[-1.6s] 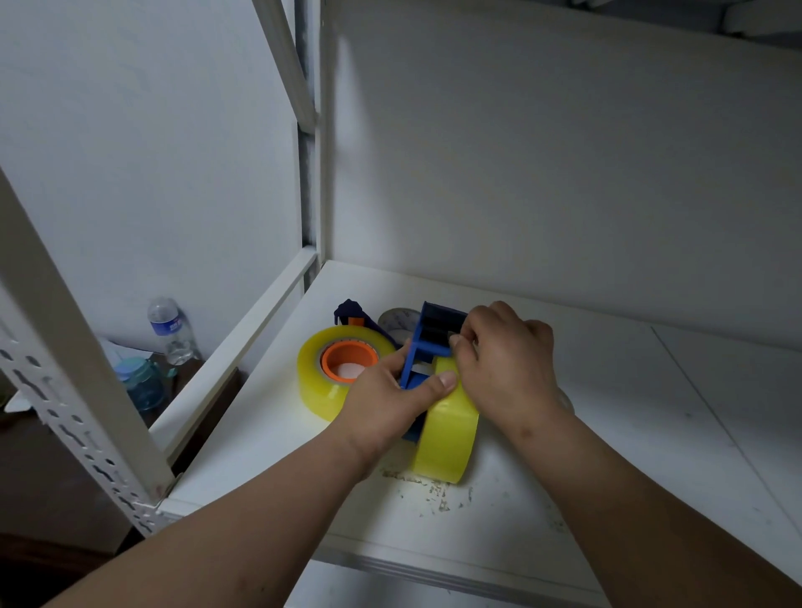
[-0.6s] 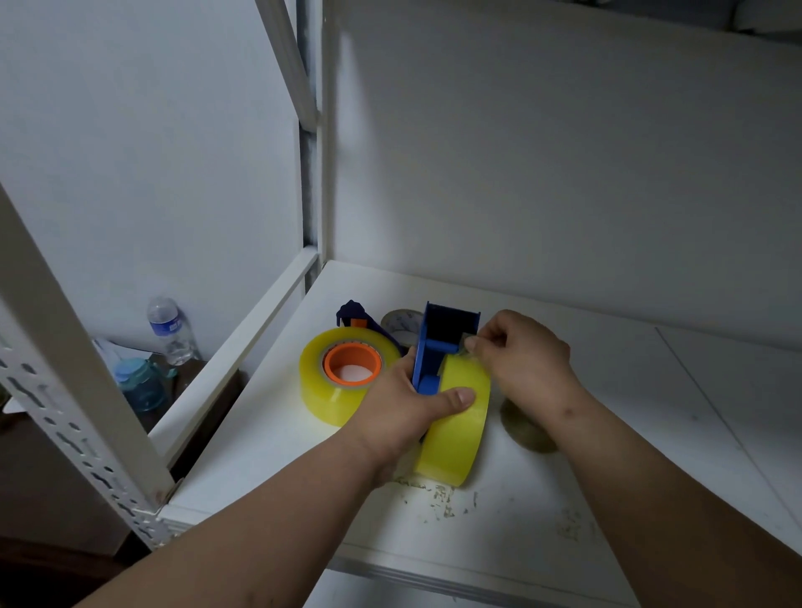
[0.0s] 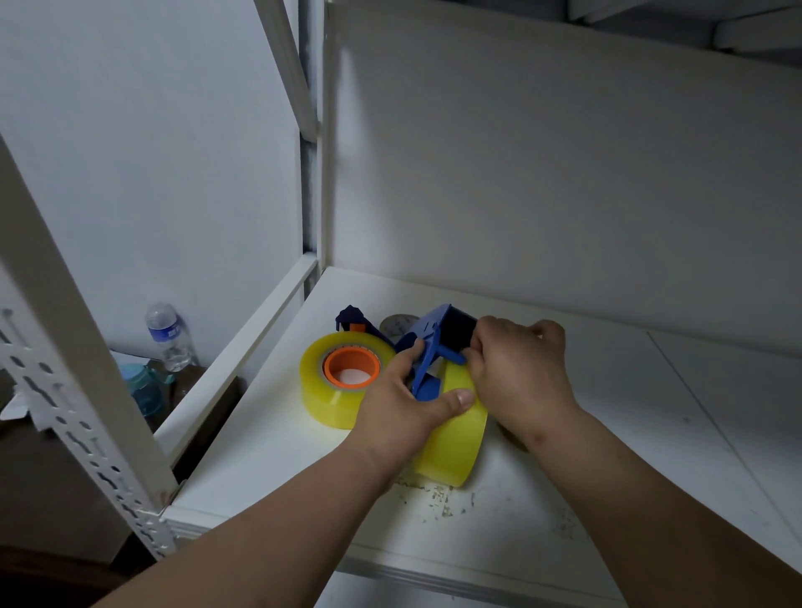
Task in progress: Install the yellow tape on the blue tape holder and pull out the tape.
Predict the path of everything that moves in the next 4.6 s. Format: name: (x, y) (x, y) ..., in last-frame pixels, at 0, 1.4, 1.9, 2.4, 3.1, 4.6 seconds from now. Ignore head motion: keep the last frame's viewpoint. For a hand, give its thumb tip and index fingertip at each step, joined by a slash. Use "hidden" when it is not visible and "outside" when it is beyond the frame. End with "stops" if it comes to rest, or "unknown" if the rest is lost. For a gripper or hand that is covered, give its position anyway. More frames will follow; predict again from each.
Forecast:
left hand: (476, 397)/(429, 342) (452, 358)/(460, 371) (470, 390)/(471, 365) (470, 381)/(467, 365) (459, 372)/(459, 377) (455, 384)/(445, 382)
right hand: (474, 343)/(481, 349) (489, 316)/(497, 330) (485, 315)/(489, 336) (497, 297)/(494, 321) (505, 279)/(509, 304) (489, 243)/(497, 275)

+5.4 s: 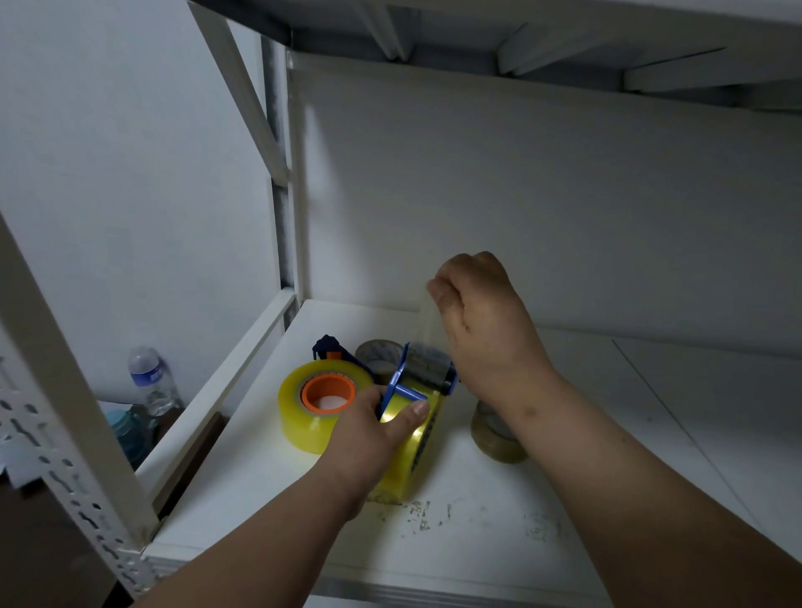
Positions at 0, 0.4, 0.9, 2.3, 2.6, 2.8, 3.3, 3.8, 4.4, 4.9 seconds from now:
blue tape dispenser with yellow tape roll: (411, 424) (420, 421) (432, 414) (429, 434) (423, 431) (419, 437) (414, 446) (413, 453) (413, 448) (410, 455)
left hand: (424, 395)/(409, 404) (426, 403)/(425, 395) (440, 394)/(436, 387) (426, 413)/(427, 403) (419, 383)/(417, 394) (413, 388)/(409, 397) (427, 430)/(426, 422) (424, 481)/(432, 437) (427, 483)/(429, 435) (422, 490)/(431, 441)
right hand: (436, 275)/(441, 297) (484, 273)/(477, 291) (494, 289)/(486, 306) (484, 317)/(484, 341) (446, 357)/(456, 377) (437, 370)/(449, 388) (431, 381)/(440, 391) (425, 383)/(431, 385) (462, 336)/(456, 342) (424, 365)/(404, 393)

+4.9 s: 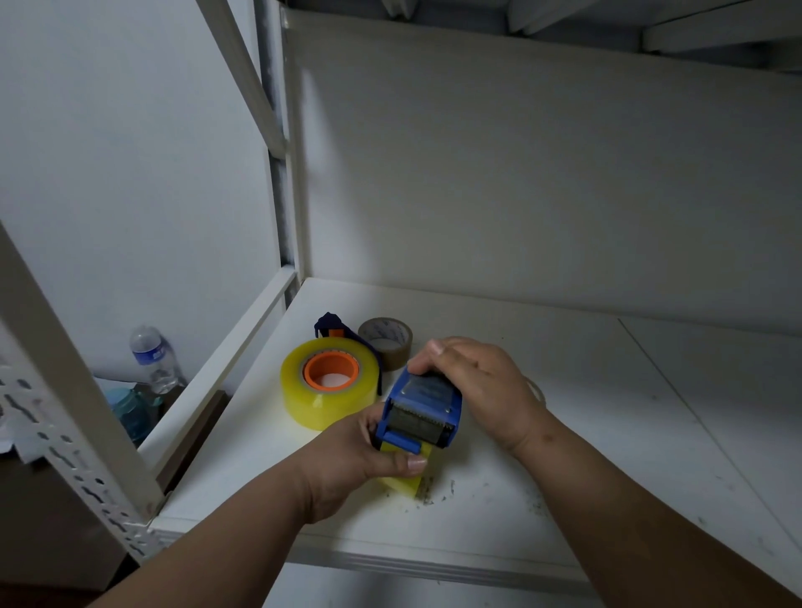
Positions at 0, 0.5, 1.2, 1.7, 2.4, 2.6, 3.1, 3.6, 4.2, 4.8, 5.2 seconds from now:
blue tape dispenser with yellow tape roll: (415, 432) (412, 428) (417, 424) (414, 426) (415, 421) (413, 423) (417, 418) (413, 423) (412, 419) (433, 424) (437, 425)
left hand: (427, 466)/(436, 418) (423, 455)/(430, 414) (429, 452)/(434, 417) (425, 456)/(427, 419) (428, 447)/(433, 416) (426, 449)/(429, 420) (430, 442)/(432, 413) (426, 450)/(430, 419) (430, 436)/(425, 409) (421, 374)/(429, 411) (419, 384)/(413, 393)
right hand: (429, 342)/(409, 370) (454, 327)/(407, 347) (461, 348)/(420, 354) (449, 334)/(417, 345) (463, 335)/(421, 350) (439, 330)/(401, 342) (456, 328)/(422, 345) (457, 332)/(421, 345) (469, 338)/(437, 350) (441, 411)/(452, 383) (448, 414)/(471, 395)

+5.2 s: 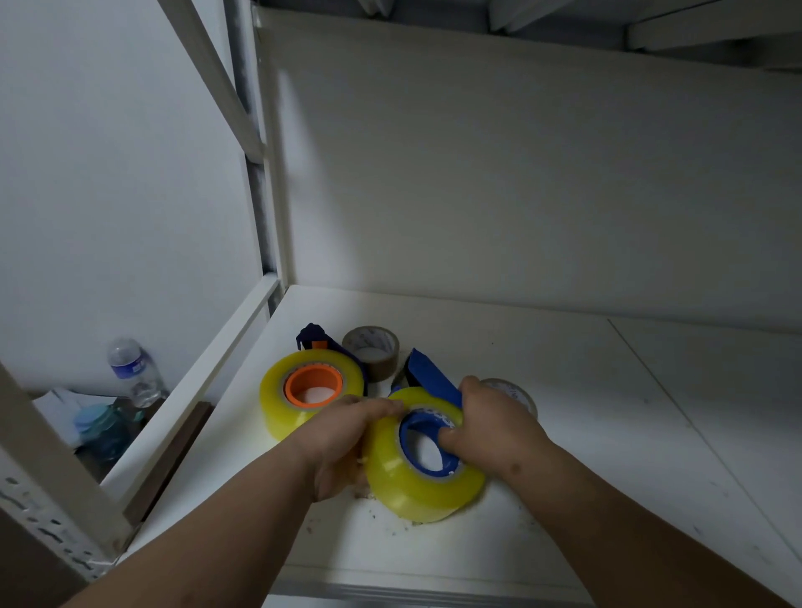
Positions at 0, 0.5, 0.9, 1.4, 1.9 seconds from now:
blue tape dispenser with yellow tape roll: (425, 441) (431, 434) (434, 428) (432, 406) (432, 409)
left hand: (405, 400)/(400, 407) (417, 474)/(406, 396) (424, 486)/(417, 405) (425, 444)/(418, 396) (397, 421)/(394, 373)
right hand: (436, 429)/(460, 407) (444, 407)/(463, 379) (457, 421)/(461, 384) (434, 420)/(434, 400) (455, 415)/(444, 399)

